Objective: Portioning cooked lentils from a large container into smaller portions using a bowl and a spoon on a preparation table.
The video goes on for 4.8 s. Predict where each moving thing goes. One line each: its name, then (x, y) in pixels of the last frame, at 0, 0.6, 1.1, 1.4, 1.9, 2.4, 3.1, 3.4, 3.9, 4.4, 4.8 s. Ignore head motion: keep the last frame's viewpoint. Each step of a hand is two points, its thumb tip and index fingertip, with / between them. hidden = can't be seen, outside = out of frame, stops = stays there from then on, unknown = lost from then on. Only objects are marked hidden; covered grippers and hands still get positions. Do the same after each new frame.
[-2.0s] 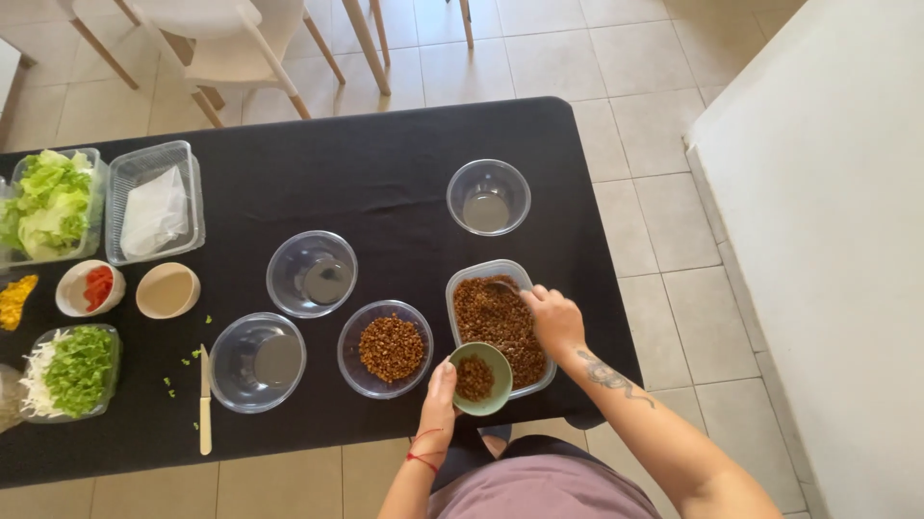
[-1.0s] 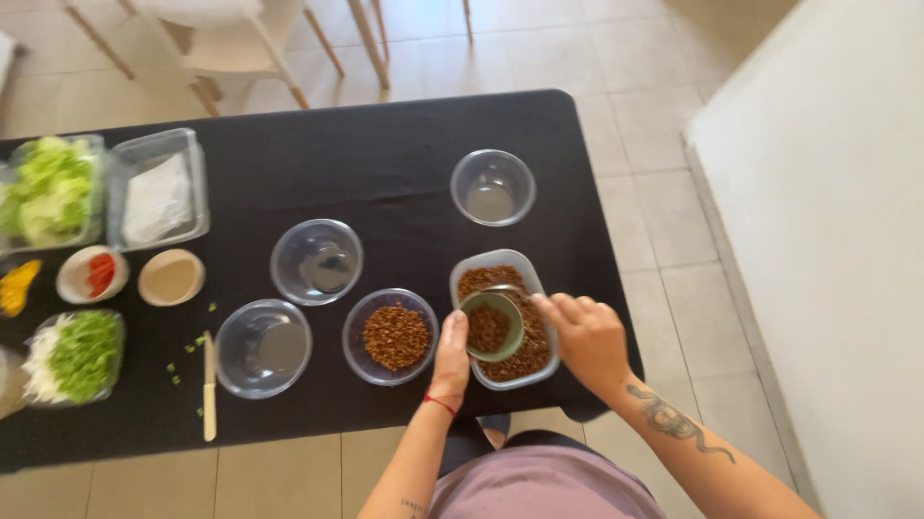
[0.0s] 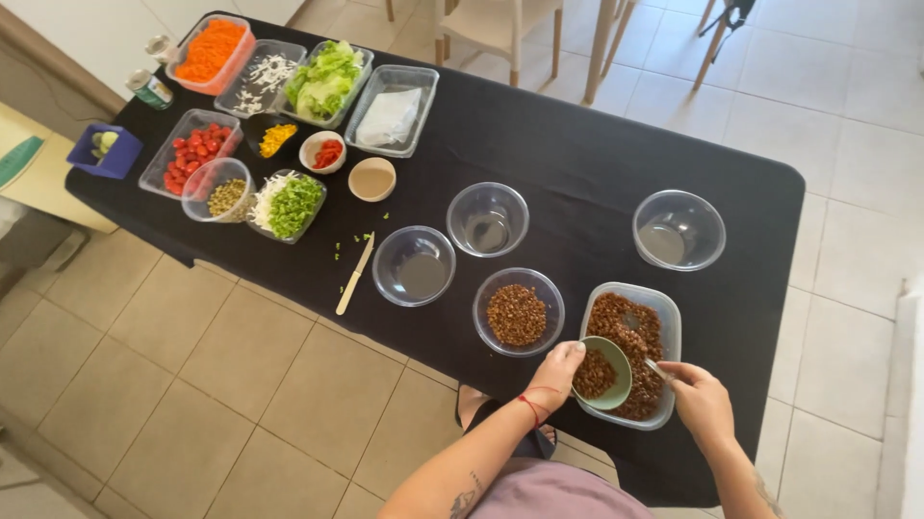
small green bowl: (599, 373) (632, 344) (598, 383) (594, 382) (600, 379) (625, 344) (603, 381) (588, 380) (621, 348) (592, 382) (588, 382)
metal spoon: (654, 368) (674, 346) (641, 320) (665, 332) (651, 364) (674, 353) (653, 357) (648, 362) (670, 348) (659, 354) (642, 375)
left hand: (580, 344)/(582, 344) (610, 319)/(612, 317) (578, 357)/(583, 356) (576, 356)/(579, 354) (577, 353)/(578, 349) (601, 319)/(605, 319) (587, 349)/(584, 349) (576, 346)/(573, 344) (602, 318)/(600, 320) (575, 351)/(579, 353) (569, 358)/(574, 352)
right hand: (675, 381)/(658, 366) (729, 396)/(696, 356) (672, 350)/(651, 328) (689, 358)/(673, 336) (668, 376)/(654, 363) (702, 376)/(684, 358) (674, 385)/(657, 363) (670, 376)/(652, 358) (706, 380)/(686, 359) (679, 393)/(669, 373) (663, 390)/(642, 372)

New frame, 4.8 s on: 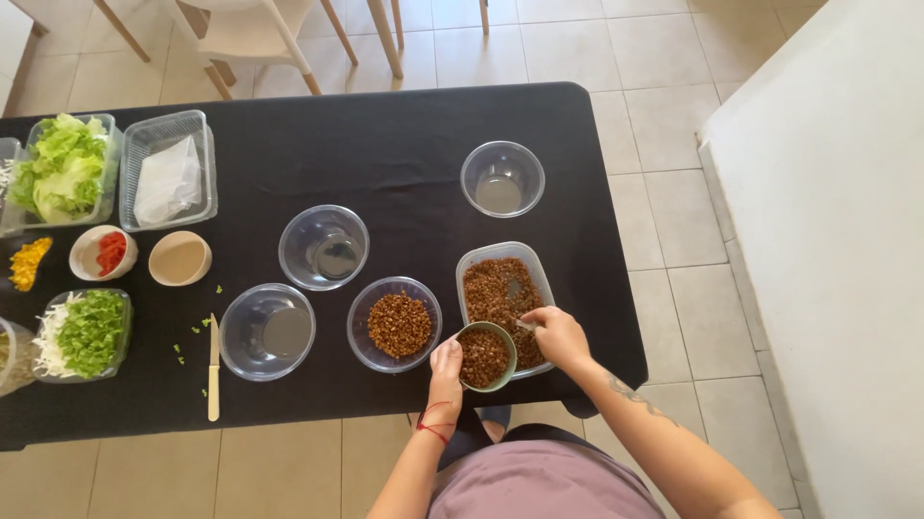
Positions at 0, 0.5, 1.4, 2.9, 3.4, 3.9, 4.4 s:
small green bowl: (482, 356) (493, 324) (476, 360) (484, 307) (433, 323) (262, 332) (209, 319)
metal spoon: (524, 324) (532, 306) (521, 321) (556, 291) (495, 302) stops
left hand: (454, 344)/(461, 334) (466, 303)/(467, 301) (447, 346)/(455, 339) (452, 292)/(453, 293) (392, 311)/(397, 310) (194, 336)/(216, 329) (203, 353)/(214, 365)
right hand: (544, 330)/(523, 322) (567, 320)/(541, 309) (542, 324)/(519, 318) (586, 306)/(563, 298) (470, 310)/(458, 297) (280, 331)/(288, 303) (227, 344)/(205, 324)

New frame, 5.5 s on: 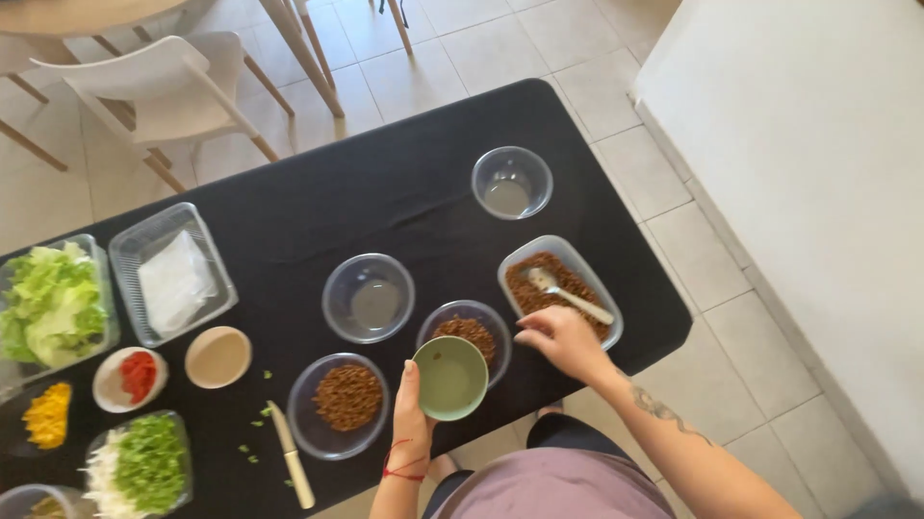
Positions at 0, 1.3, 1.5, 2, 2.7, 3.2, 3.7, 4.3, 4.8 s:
small green bowl: (449, 378) (599, 373) (582, 356) (569, 308) (578, 355) (575, 307) (577, 357) (580, 323) (582, 353)
metal spoon: (570, 297) (592, 301) (607, 292) (603, 268) (597, 302) (610, 279) (599, 313) (624, 282) (569, 263)
left hand: (409, 365)/(428, 354) (572, 354)/(573, 353) (556, 340)/(554, 339) (536, 294)/(532, 296) (552, 345)/(547, 337) (546, 295)/(539, 293) (551, 349)/(550, 347) (551, 319)/(545, 312) (555, 346)/(543, 337)
right hand: (525, 333)/(520, 327) (611, 297)/(587, 304) (627, 289)/(605, 295) (641, 272)/(616, 267) (620, 297)/(592, 300) (648, 281)/(620, 276) (618, 311)/(592, 313) (652, 285)/(628, 283) (601, 274)/(575, 265)

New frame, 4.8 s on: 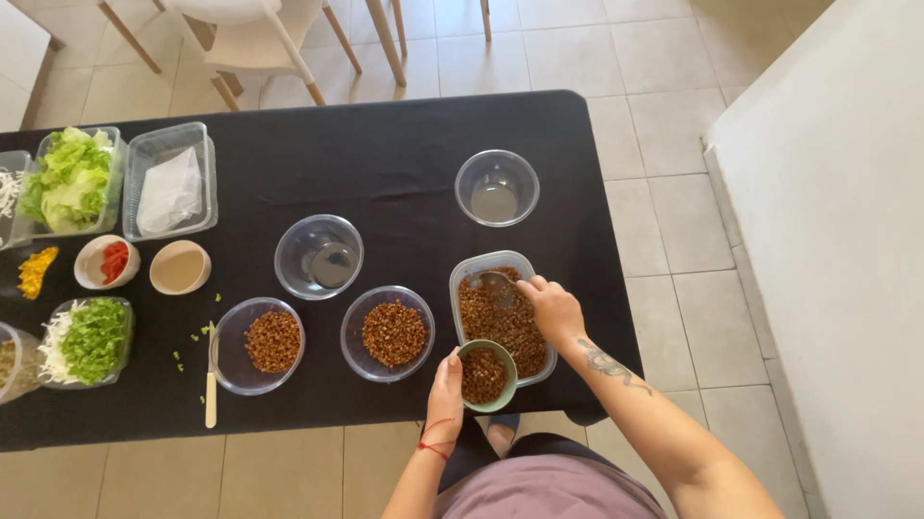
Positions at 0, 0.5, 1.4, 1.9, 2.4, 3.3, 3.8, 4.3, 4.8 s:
small green bowl: (484, 376) (478, 381) (478, 373) (480, 381) (494, 327) (464, 383) (489, 347) (488, 329) (456, 380)
metal spoon: (513, 284) (526, 334) (526, 318) (532, 342) (524, 320) (525, 347) (530, 321) (527, 337) (500, 286)
left hand: (452, 359)/(458, 347) (446, 361)/(460, 354) (444, 357)/(458, 349) (447, 363)/(463, 354) (459, 302)/(466, 304) (426, 369)/(440, 360) (450, 333)/(470, 324) (454, 310)/(464, 303) (416, 373)/(426, 362)
right hand: (543, 305)/(519, 288) (551, 337)/(527, 332) (557, 342)/(539, 330) (556, 345)/(532, 341) (570, 336)/(539, 322) (550, 345)/(526, 345) (562, 333)/(539, 322) (557, 350)/(537, 340) (531, 303)/(507, 291)

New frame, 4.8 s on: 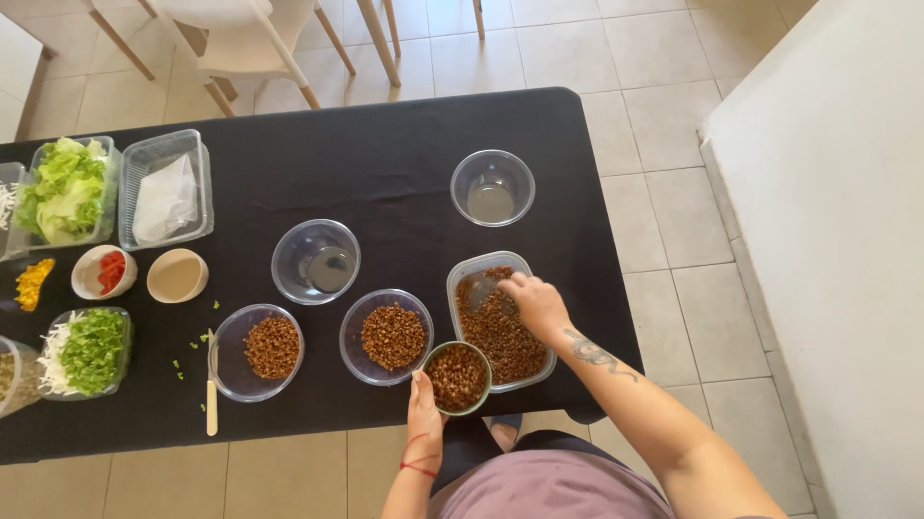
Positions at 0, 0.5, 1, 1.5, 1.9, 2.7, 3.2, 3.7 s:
small green bowl: (456, 378) (484, 384) (479, 357) (497, 326) (477, 335) (433, 351) (480, 331) (466, 329)
metal spoon: (498, 283) (528, 343) (548, 314) (540, 318) (535, 305) (523, 348) (534, 312) (529, 285)
left hand: (416, 371)/(426, 361) (442, 372)/(461, 367) (442, 347)/(453, 337) (458, 304)/(465, 300) (436, 318)/(443, 314) (390, 353)/(397, 341) (439, 314)/(447, 312) (422, 324)/(432, 315)
right hand: (530, 299)/(506, 287) (552, 345)/(525, 341) (573, 317)/(548, 313) (575, 331)/(549, 319) (566, 314)/(545, 307) (546, 348)/(526, 345) (566, 328)/(545, 315) (559, 305)/(541, 288)

